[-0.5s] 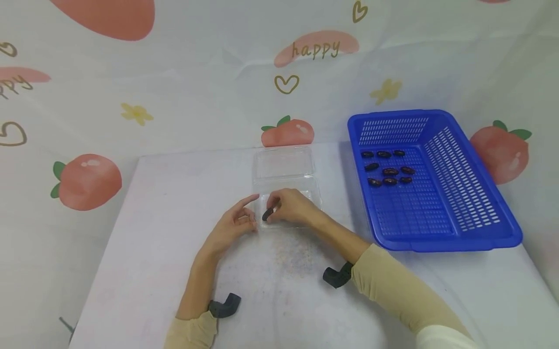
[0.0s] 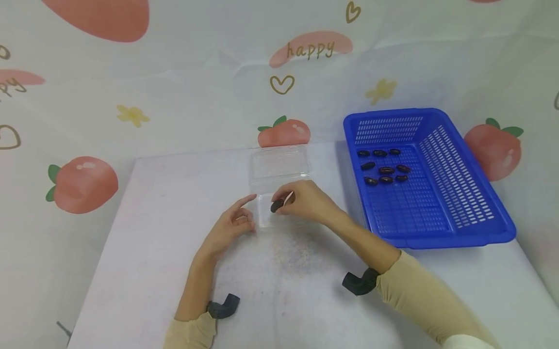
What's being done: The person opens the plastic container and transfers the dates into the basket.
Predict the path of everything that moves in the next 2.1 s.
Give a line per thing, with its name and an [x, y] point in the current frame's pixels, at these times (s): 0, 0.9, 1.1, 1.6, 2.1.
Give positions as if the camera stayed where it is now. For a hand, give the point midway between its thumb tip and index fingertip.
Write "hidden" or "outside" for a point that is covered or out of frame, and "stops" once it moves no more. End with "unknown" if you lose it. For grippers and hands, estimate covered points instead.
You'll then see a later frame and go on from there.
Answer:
dark dried date: [277, 206] [345, 178] [358, 176] [373, 178] [375, 183]
right hand: [273, 209] [341, 180] [355, 178] [374, 179] [376, 185]

